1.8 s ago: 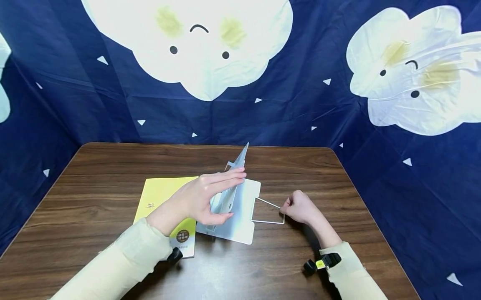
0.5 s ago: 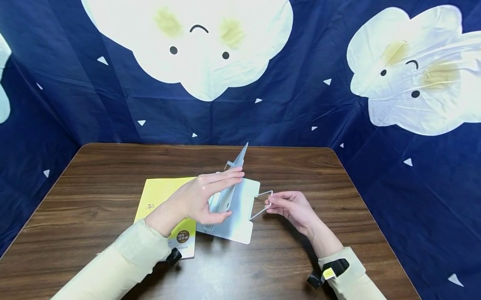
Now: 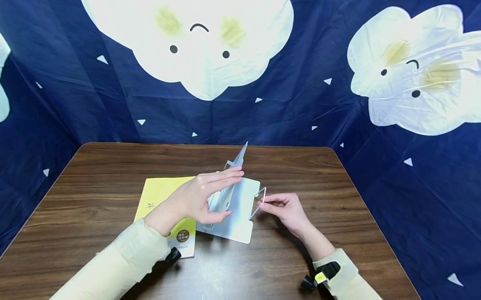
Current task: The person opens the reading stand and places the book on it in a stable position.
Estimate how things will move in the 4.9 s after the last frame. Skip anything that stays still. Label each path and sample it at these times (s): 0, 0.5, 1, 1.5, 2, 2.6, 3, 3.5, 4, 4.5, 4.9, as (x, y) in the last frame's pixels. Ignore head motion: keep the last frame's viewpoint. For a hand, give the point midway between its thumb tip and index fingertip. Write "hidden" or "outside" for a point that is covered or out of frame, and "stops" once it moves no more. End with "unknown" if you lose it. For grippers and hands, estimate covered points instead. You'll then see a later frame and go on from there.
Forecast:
left hand: (231, 197) (230, 197) (230, 196) (230, 197) (230, 197) (233, 198) (235, 200) (235, 201) (237, 201) (242, 207) (243, 209)
right hand: (255, 205) (252, 205) (247, 210) (242, 212) (240, 214) (239, 214) (238, 213) (238, 212) (238, 205) stops

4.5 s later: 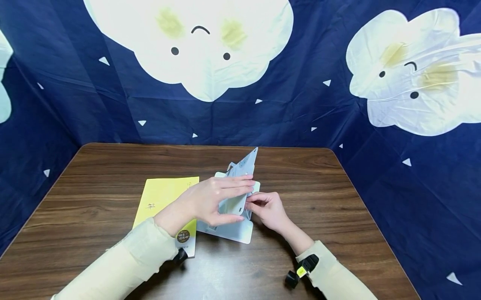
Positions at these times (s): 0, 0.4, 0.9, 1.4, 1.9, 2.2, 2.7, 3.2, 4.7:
left hand: (243, 207) (244, 209) (243, 209) (248, 211) (249, 213) (251, 214) (252, 215) (248, 213) (240, 168)
right hand: (238, 205) (239, 206) (236, 206) (237, 204) (239, 205) (241, 206) (243, 206) (240, 206) (246, 220)

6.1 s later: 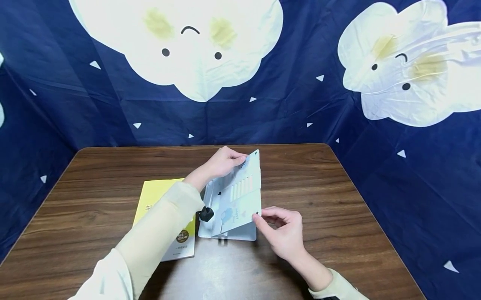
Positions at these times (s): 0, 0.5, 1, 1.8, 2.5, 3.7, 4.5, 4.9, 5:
light blue reading stand: (234, 197) (239, 198) (242, 198) (243, 196) (246, 194) (247, 190) stops
left hand: (241, 157) (230, 159) (223, 163) (218, 165) (214, 171) (210, 181) (209, 183) (202, 180) (197, 179)
right hand: (250, 218) (267, 207) (275, 198) (278, 188) (280, 177) (274, 163) (273, 163) (276, 163) (277, 163)

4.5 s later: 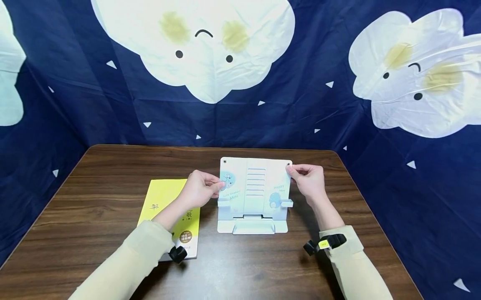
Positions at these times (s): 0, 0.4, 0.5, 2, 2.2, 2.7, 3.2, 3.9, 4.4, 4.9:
yellow children's book: (168, 203) (168, 203) (168, 203) (168, 203) (168, 220) (163, 226) (158, 231) (160, 230) (161, 228) (168, 219)
left hand: (217, 186) (211, 182) (206, 181) (130, 207) (129, 209) (129, 212) (131, 213) (134, 215) (135, 213) (134, 203)
right hand: (281, 168) (285, 168) (286, 168) (190, 225) (190, 224) (185, 227) (182, 231) (182, 227) (184, 223) (187, 213)

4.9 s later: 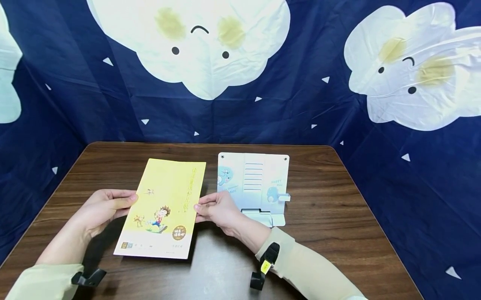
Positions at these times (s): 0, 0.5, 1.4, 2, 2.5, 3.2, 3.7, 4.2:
yellow children's book: (164, 207) (166, 198) (179, 177) (195, 162) (209, 151) (231, 141) (243, 142) (251, 148)
left hand: (134, 199) (134, 191) (139, 173) (153, 160) (169, 149) (191, 140) (205, 141) (214, 147)
right hand: (185, 208) (190, 199) (204, 180) (219, 166) (234, 156) (254, 145) (265, 145) (270, 151)

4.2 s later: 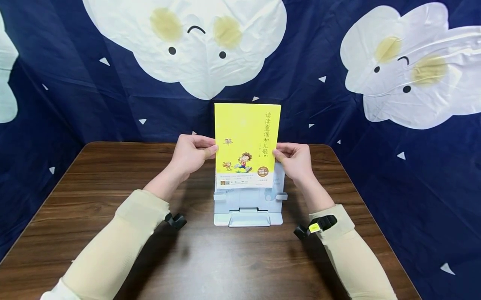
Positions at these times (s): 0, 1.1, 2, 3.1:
yellow children's book: (247, 147) (251, 160) (251, 172) (251, 177)
left hand: (211, 146) (216, 158) (216, 169) (217, 174)
right hand: (267, 149) (271, 161) (271, 173) (270, 178)

